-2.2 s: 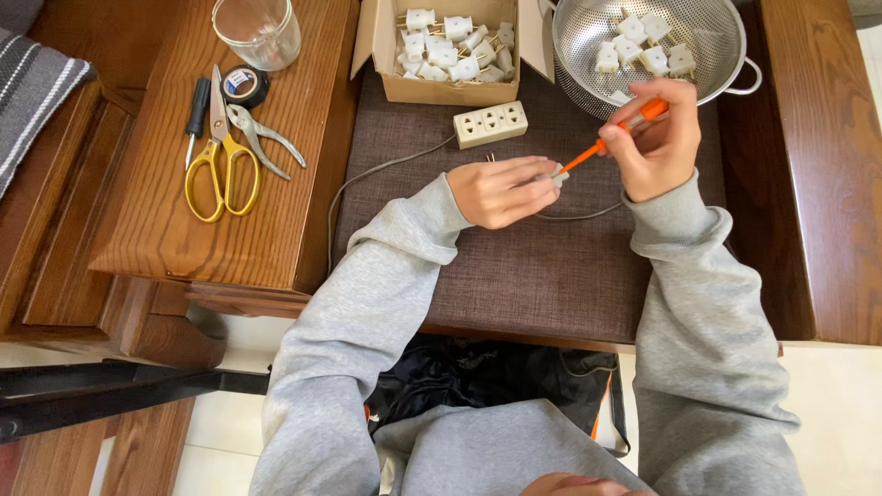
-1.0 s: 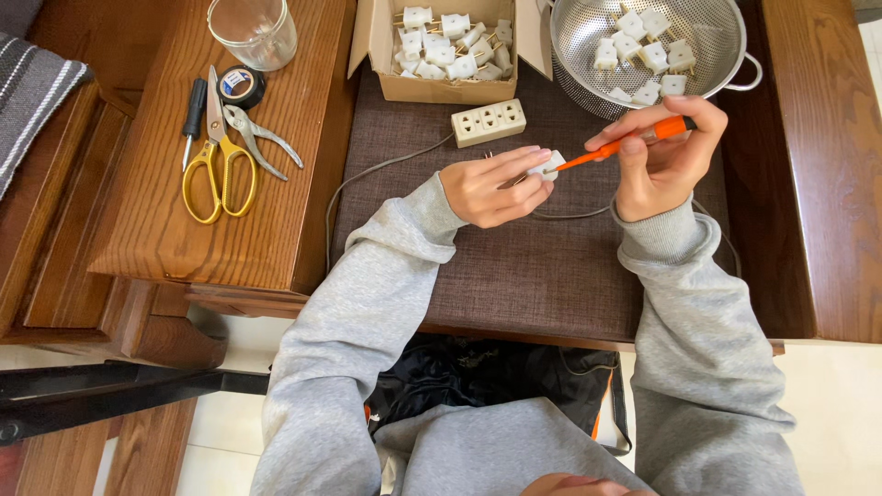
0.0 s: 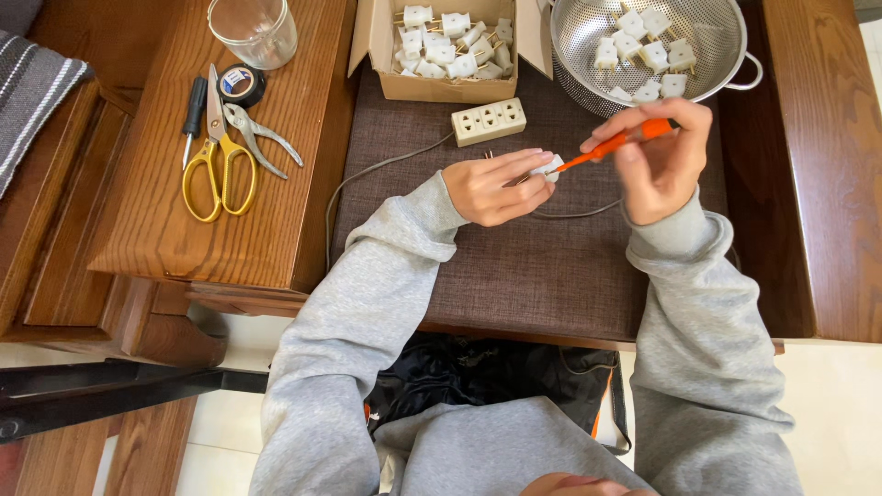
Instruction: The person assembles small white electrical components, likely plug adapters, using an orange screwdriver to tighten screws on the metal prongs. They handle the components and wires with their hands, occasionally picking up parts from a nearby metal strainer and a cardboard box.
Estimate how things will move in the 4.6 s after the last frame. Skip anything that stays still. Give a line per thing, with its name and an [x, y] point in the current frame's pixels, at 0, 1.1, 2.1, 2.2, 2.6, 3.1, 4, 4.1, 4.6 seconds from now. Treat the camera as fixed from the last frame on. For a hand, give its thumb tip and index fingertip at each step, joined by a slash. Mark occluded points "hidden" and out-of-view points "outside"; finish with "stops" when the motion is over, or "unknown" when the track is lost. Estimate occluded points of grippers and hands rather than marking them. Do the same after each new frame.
orange screwdriver: [616, 145] [616, 136] [563, 157] [562, 158] [564, 150] [574, 145] [579, 135] [580, 135] [558, 150]
white two-pin plug: [549, 168] [558, 167] [534, 146] [535, 147] [539, 139] [528, 120] [520, 116] stops
left hand: [551, 185]/[551, 187] [546, 189]/[555, 185] [532, 143]/[547, 116] [533, 140]/[545, 109] [532, 140]/[533, 121] [525, 122]/[526, 111] [510, 114]/[517, 104] [509, 114]/[516, 105] [507, 114]/[509, 108]
right hand: [624, 148]/[644, 112] [614, 124]/[645, 81] [549, 152]/[551, 136] [548, 153]/[550, 135] [545, 148]/[557, 125] [562, 136]/[569, 119] [575, 133]/[587, 132] [576, 135]/[586, 131] [551, 154]/[553, 148]

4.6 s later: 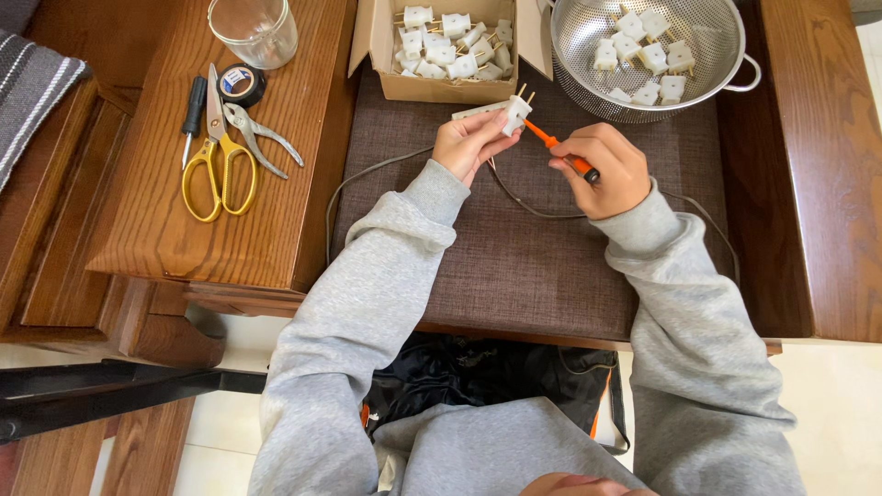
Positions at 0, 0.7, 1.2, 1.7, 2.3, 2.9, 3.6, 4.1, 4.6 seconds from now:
orange screwdriver: [558, 149] [555, 148] [553, 139] [567, 134] [562, 140] [568, 137] [576, 129] stops
right hand: [551, 153]/[553, 147] [551, 157]/[550, 153] [560, 150]/[559, 148] [566, 144]/[577, 138] [561, 147]/[575, 141] [565, 142]/[573, 135] [582, 128]/[576, 124] [586, 123]/[579, 127] [588, 120]/[579, 132]

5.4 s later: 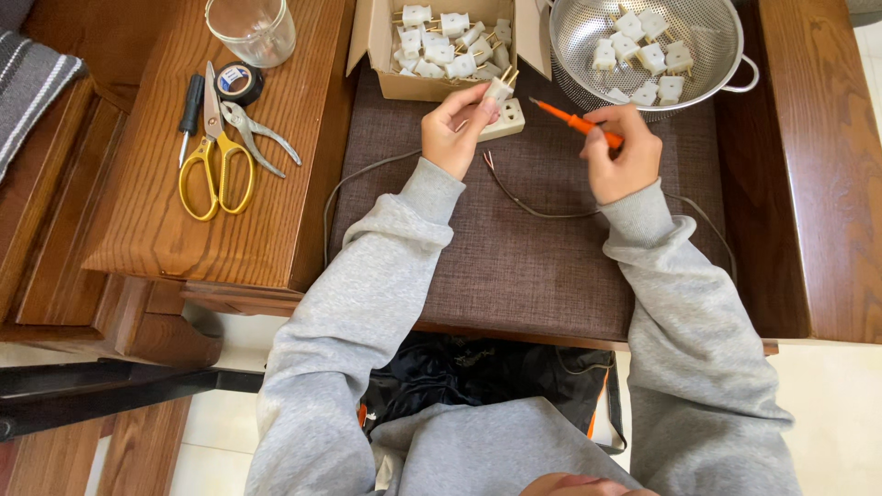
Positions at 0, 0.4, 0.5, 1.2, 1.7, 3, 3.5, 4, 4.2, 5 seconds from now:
orange screwdriver: [576, 123] [546, 121] [539, 124] stops
white two-pin plug: [498, 94] [531, 126] [534, 133] [540, 147] [531, 125] hidden hidden hidden hidden hidden
left hand: [492, 102]/[490, 85] [529, 131]/[526, 114] [531, 139]/[531, 126] [535, 146]/[543, 133] [523, 128]/[526, 117] [491, 97]/[507, 86] [494, 101]/[511, 90] [501, 104]/[514, 97] stops
right hand: [599, 131]/[590, 121] [552, 144]/[560, 103] [549, 148]/[562, 103] [537, 159]/[544, 133] [548, 142]/[560, 107] [634, 77]/[639, 56] [679, 61]/[666, 45] [636, 81]/[645, 43] [654, 62]/[654, 43] [638, 80]/[645, 58]

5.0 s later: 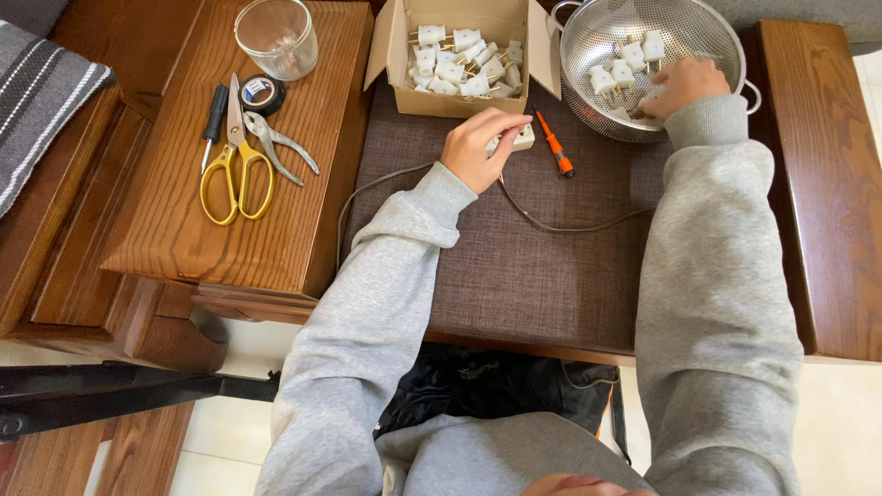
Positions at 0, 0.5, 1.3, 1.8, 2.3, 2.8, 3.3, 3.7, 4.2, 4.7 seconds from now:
orange screwdriver: [554, 145] [554, 145] [554, 145] [556, 142] [564, 118] [557, 132] stops
white two-pin plug: hidden [536, 126] [537, 139] [522, 127] [503, 111] stops
left hand: [515, 127]/[529, 120] [522, 126]/[540, 107] [536, 142]/[540, 120] [521, 132]/[525, 103] [509, 120]/[498, 87] [490, 104]/[500, 92] [499, 110]/[503, 96] [499, 112]/[502, 96] [511, 117]/[503, 100] [503, 112]/[502, 103]
right hand: [645, 102]/[652, 82] [529, 139]/[546, 110] [529, 155]/[540, 153] [546, 147]/[546, 138] [582, 144]/[589, 143] [569, 138]/[569, 130] [572, 137]/[573, 127] [570, 139]/[568, 135] [569, 134]/[570, 137] [563, 140]/[580, 124]

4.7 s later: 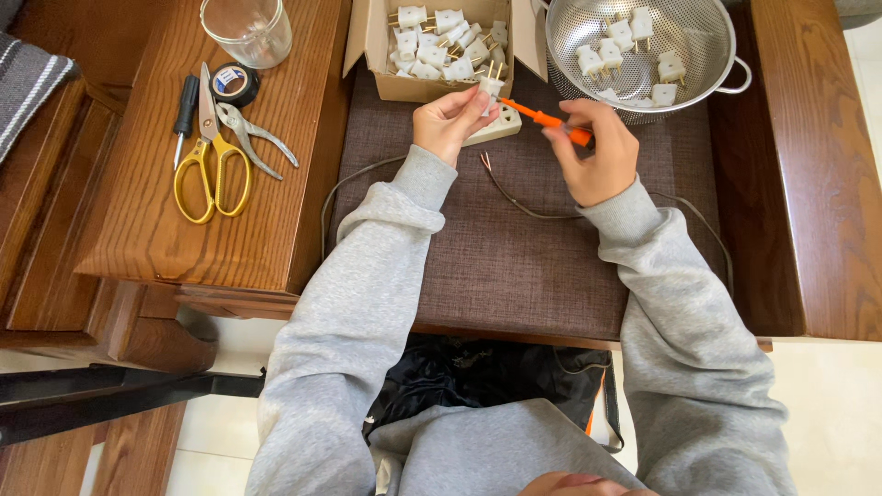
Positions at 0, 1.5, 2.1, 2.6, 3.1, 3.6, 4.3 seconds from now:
orange screwdriver: [547, 120] [625, 96] [584, 115] [560, 123] [562, 113] stops
white two-pin plug: [489, 91] [524, 158] [523, 160] [501, 115] [525, 134] [530, 150] [505, 144]
left hand: [487, 97]/[486, 88] [529, 174]/[534, 143] [523, 150]/[523, 160] [494, 105]/[495, 102] [527, 147]/[521, 116] [525, 146]/[528, 119] [505, 143]/[517, 132]
right hand: [548, 125]/[565, 109] [664, 90]/[662, 87] [610, 103]/[601, 96] [560, 133]/[568, 123] [514, 162]/[529, 119] [533, 155]/[534, 130] [559, 140]/[554, 137]

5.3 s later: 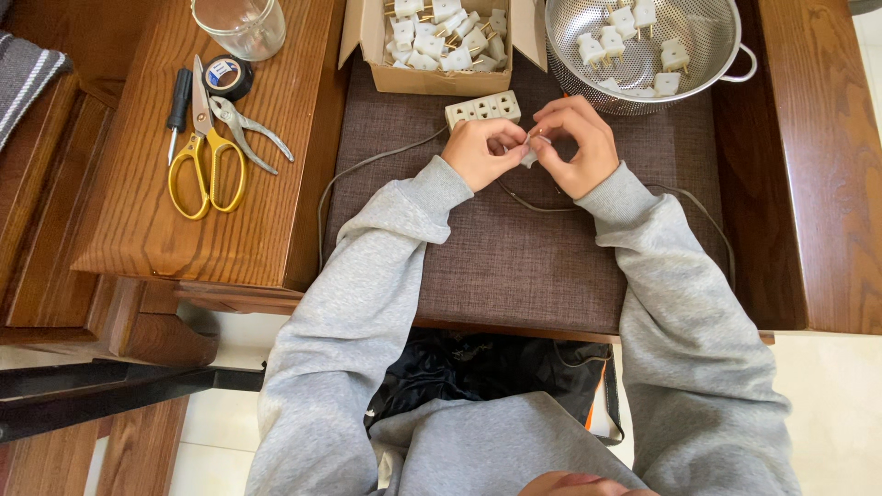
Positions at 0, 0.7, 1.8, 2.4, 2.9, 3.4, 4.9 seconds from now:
orange screwdriver: [561, 104] [561, 104] [567, 119] [541, 121] [538, 121] [538, 124] [563, 102]
brass plug pin: [535, 135] [546, 113] [491, 95] [482, 84] [486, 93] [487, 100] [481, 77]
left hand: [525, 153]/[528, 140] [528, 137]/[532, 125] [492, 102]/[489, 79] [481, 93]/[483, 79] [483, 95]/[483, 81] [486, 97]/[487, 86] [481, 94]/[478, 76]
right hand: [532, 137]/[535, 131] [552, 116]/[555, 112] [578, 131]/[584, 125] [556, 129]/[547, 116] [553, 127]/[543, 114] [546, 125]/[554, 108] [580, 108]/[575, 96]

